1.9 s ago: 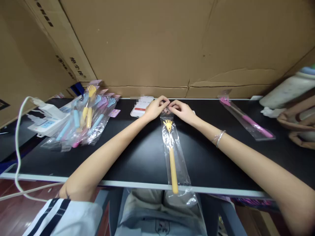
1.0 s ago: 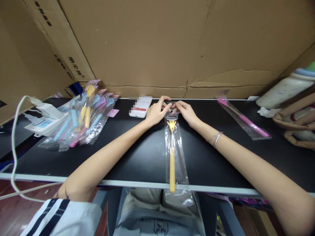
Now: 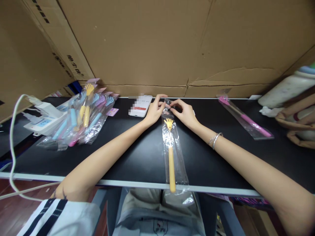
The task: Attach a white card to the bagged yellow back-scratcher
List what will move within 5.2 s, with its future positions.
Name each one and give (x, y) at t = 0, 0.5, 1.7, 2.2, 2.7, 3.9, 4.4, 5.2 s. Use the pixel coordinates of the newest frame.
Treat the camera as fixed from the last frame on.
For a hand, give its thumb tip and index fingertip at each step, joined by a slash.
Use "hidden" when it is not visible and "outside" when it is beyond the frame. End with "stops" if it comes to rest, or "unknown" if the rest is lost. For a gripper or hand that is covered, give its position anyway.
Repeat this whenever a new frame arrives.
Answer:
small white card: (192, 112) (192, 112) (192, 112) (192, 112) (192, 112) (188, 112) (188, 116) (177, 106)
left hand: (166, 103)/(167, 97) (164, 102)/(165, 98) (164, 103)/(167, 99) (163, 103)/(168, 103) (165, 104)/(169, 105) (168, 107)/(169, 110) stops
right hand: (171, 109)/(170, 107) (171, 109)/(170, 108) (170, 108)/(172, 108) (169, 109)/(170, 109) (170, 109)/(169, 111) (189, 116)/(188, 112) (189, 121)/(190, 115) (176, 108)/(178, 105)

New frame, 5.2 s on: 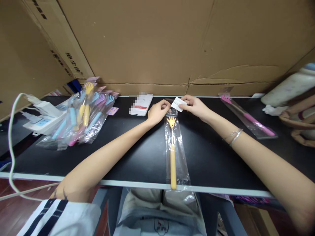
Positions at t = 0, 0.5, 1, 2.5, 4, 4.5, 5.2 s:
small white card: (179, 104) (176, 104) (176, 98) (177, 103) (172, 105) (170, 108) (170, 109)
left hand: (170, 105)/(170, 108) (171, 105)/(171, 107) (173, 105)/(172, 108) (171, 105)/(169, 105) (171, 102)/(169, 97) stops
right hand: (177, 107)/(180, 104) (176, 107)/(173, 96) (174, 98)/(181, 93) (176, 102)/(181, 99) (174, 103)/(176, 102) (174, 105)/(174, 105) (172, 109)/(174, 106)

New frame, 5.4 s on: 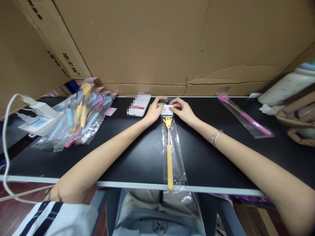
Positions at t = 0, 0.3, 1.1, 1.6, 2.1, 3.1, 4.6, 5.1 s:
left hand: (162, 105)/(166, 99) (162, 105)/(166, 99) (162, 103)/(167, 100) (163, 102)/(166, 99) (161, 97)/(166, 100) (164, 105)/(166, 101) (165, 104)/(166, 101) (168, 103)/(168, 104)
right hand: (169, 109)/(170, 106) (169, 109)/(168, 106) (169, 108)/(169, 106) (169, 108)/(171, 103) (170, 108)/(173, 105) (172, 108)/(171, 103) (171, 105)/(169, 107) (174, 102)/(172, 104)

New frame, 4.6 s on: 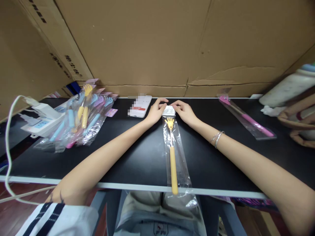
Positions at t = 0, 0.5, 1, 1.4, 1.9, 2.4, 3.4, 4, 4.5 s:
bagged yellow back-scratcher: (172, 148) (174, 145) (173, 144) (173, 143) (173, 142) (173, 142) (172, 139) (170, 137) (159, 136)
small white card: (169, 111) (172, 109) (171, 109) (171, 108) (170, 108) (170, 108) (169, 106) (172, 105) (171, 103)
right hand: (172, 106)/(169, 108) (174, 103)/(173, 105) (172, 105)/(172, 106) (172, 105)/(172, 107) (172, 106)/(173, 107) (173, 104)/(172, 106) (174, 104)/(173, 105) (175, 106)/(176, 103) (176, 99)/(171, 103)

